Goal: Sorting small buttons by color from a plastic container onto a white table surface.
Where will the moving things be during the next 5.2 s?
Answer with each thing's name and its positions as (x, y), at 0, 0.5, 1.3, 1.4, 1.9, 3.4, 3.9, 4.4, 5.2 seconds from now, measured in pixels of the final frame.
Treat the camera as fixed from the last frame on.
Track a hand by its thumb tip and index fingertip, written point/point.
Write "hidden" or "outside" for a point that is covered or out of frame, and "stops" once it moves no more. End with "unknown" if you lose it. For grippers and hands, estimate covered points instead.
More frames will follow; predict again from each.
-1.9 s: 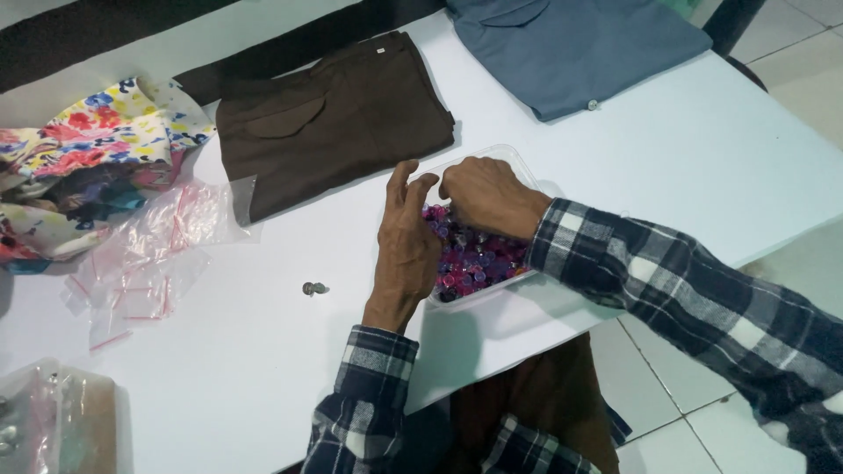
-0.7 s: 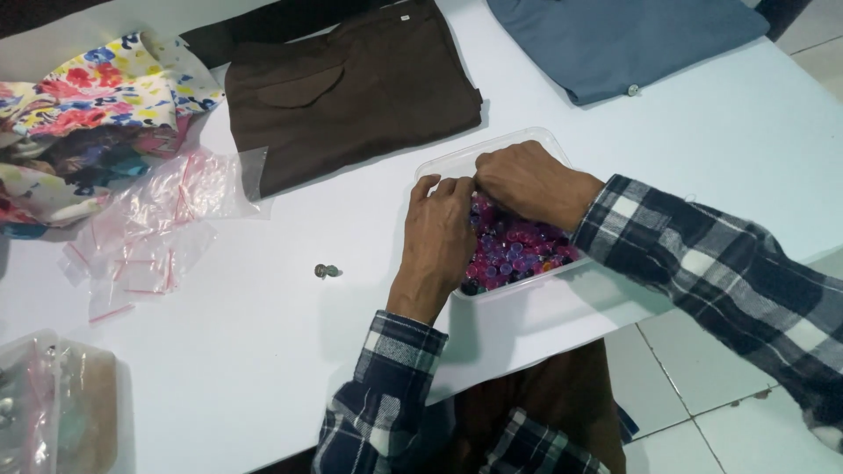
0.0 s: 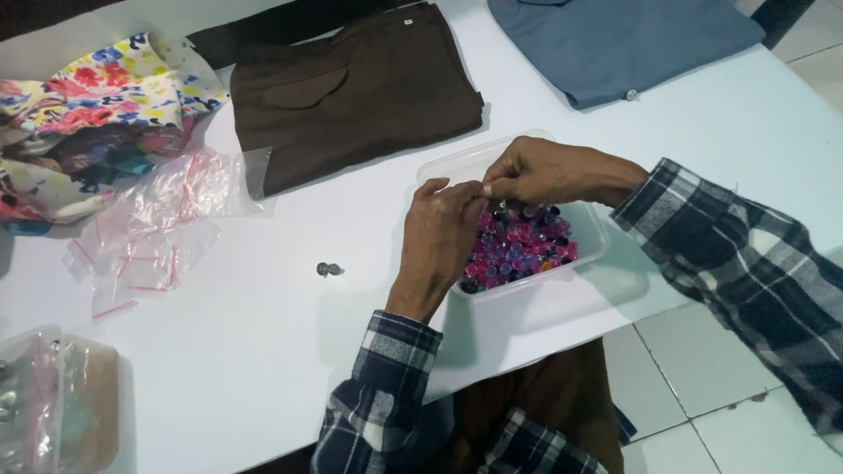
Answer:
shiny silver button: hidden hidden (483, 196) (491, 233) stops
left hand: (482, 204)/(486, 190) (469, 200)/(475, 190) (468, 201)/(477, 193) (471, 201)/(479, 193) (471, 202)/(479, 195) (467, 195)/(477, 185) stops
right hand: (489, 192)/(484, 206) (508, 200)/(494, 203) (487, 201)/(485, 197) (490, 200)/(486, 196) (519, 204)/(509, 199) (522, 175)/(518, 180) (514, 175)/(498, 175) (525, 177)/(512, 177) (493, 190)/(488, 191)

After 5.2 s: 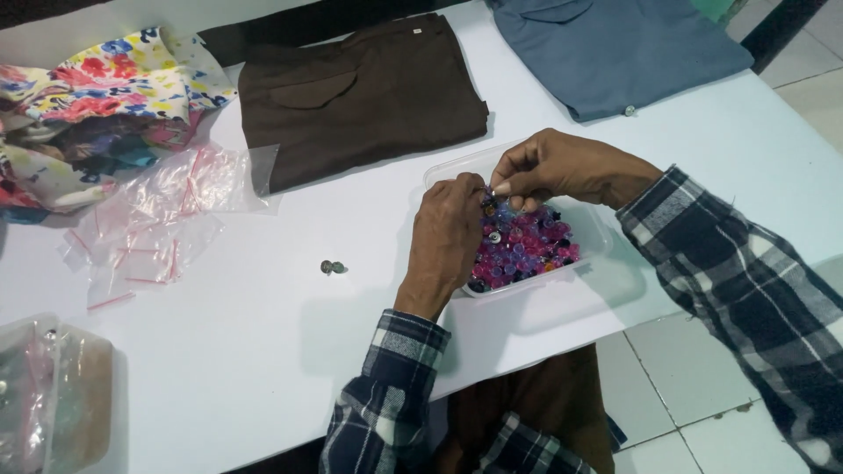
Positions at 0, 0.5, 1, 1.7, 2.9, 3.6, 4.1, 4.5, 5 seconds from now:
right hand: (498, 195)/(492, 196) (486, 195)/(481, 194) (527, 192)/(510, 189) (514, 172)/(504, 176) (537, 189)/(524, 188) (539, 173)/(525, 183) (529, 185)/(520, 187) (529, 189)/(520, 190) (535, 174)/(525, 176)

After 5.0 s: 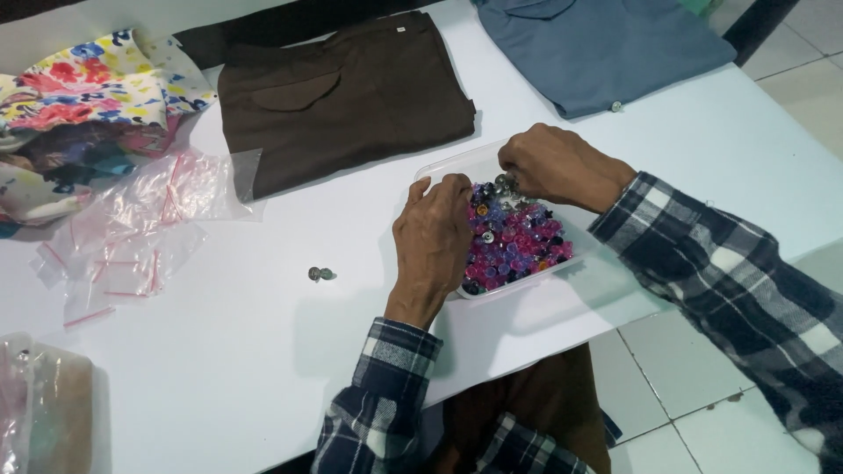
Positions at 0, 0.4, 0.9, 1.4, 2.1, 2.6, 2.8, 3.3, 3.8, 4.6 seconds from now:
right hand: (523, 172)/(512, 174) (524, 177)/(508, 182) (519, 192)/(513, 189) (510, 177)/(504, 181) (546, 213)/(523, 217) (528, 188)/(505, 192) (526, 212)/(503, 216) (515, 219)/(502, 216) (519, 198)/(508, 195) (512, 202)/(494, 201)

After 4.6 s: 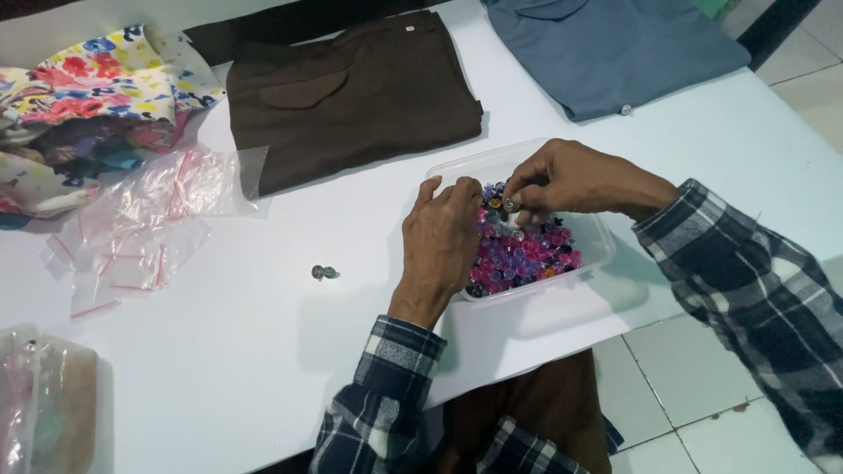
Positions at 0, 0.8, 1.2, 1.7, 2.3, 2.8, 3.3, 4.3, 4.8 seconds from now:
grey metallic button: hidden hidden (514, 176) (476, 171) (322, 288) (333, 298) stops
left hand: (472, 203)/(478, 199) (473, 205)/(479, 198) (471, 204)/(478, 195) (472, 185)/(475, 176) (315, 287)/(313, 279) (315, 287)/(307, 268) (478, 244)/(476, 256) (490, 284)/(495, 268) (475, 226)/(484, 245)
right hand: (518, 204)/(500, 202) (525, 188)/(516, 184) (519, 177)/(504, 168) (487, 171)/(472, 160) (331, 292)/(326, 284) (354, 318)/(335, 308) (537, 258)/(538, 262) (550, 262)/(560, 275) (568, 256)/(565, 261)

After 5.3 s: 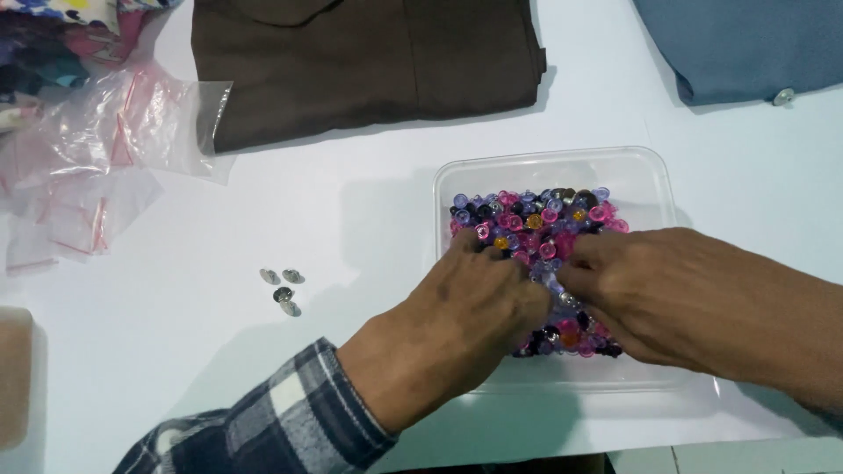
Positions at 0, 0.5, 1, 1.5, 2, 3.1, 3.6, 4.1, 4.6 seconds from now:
grey metallic button: hidden hidden hidden hidden hidden (582, 277) outside (268, 321) (264, 332)
grey metallic button: hidden hidden hidden hidden hidden (594, 251) (280, 444) (296, 309) (294, 313)
left hand: (520, 313)/(507, 333) (524, 291)/(508, 324) (527, 328)/(523, 318) (523, 304)/(554, 306) (545, 312)/(528, 327) (583, 282)/(593, 273) outside (262, 325)/(263, 316) (247, 341)/(217, 313)
right hand: (593, 308)/(587, 299) (604, 313)/(588, 315) (606, 316)/(568, 305) (603, 307)/(563, 293) (602, 305)/(569, 282) (607, 255)/(578, 238) (299, 461)/(262, 446) (304, 314)/(300, 298) (283, 359)/(275, 329)

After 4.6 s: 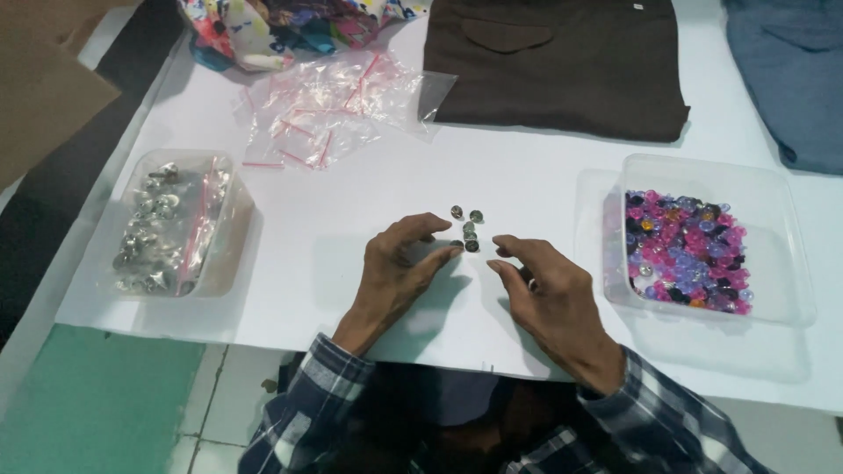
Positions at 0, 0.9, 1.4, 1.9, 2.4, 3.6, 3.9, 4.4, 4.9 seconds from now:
left hand: (457, 250)/(450, 222) (635, 252)/(636, 269) (630, 234)/(635, 249) (639, 256)/(649, 254) (626, 272)/(639, 277) (672, 201)/(687, 198) (672, 205)/(686, 215) (664, 197)/(677, 209) (692, 204)/(699, 199)
right hand: (494, 263)/(494, 240) (694, 279)/(710, 289) (683, 298)/(699, 304) (711, 275)/(700, 268) (692, 288)/(680, 290) (648, 302)/(652, 296) (706, 269)/(697, 268) (632, 270)/(656, 285) (710, 237)/(689, 220)

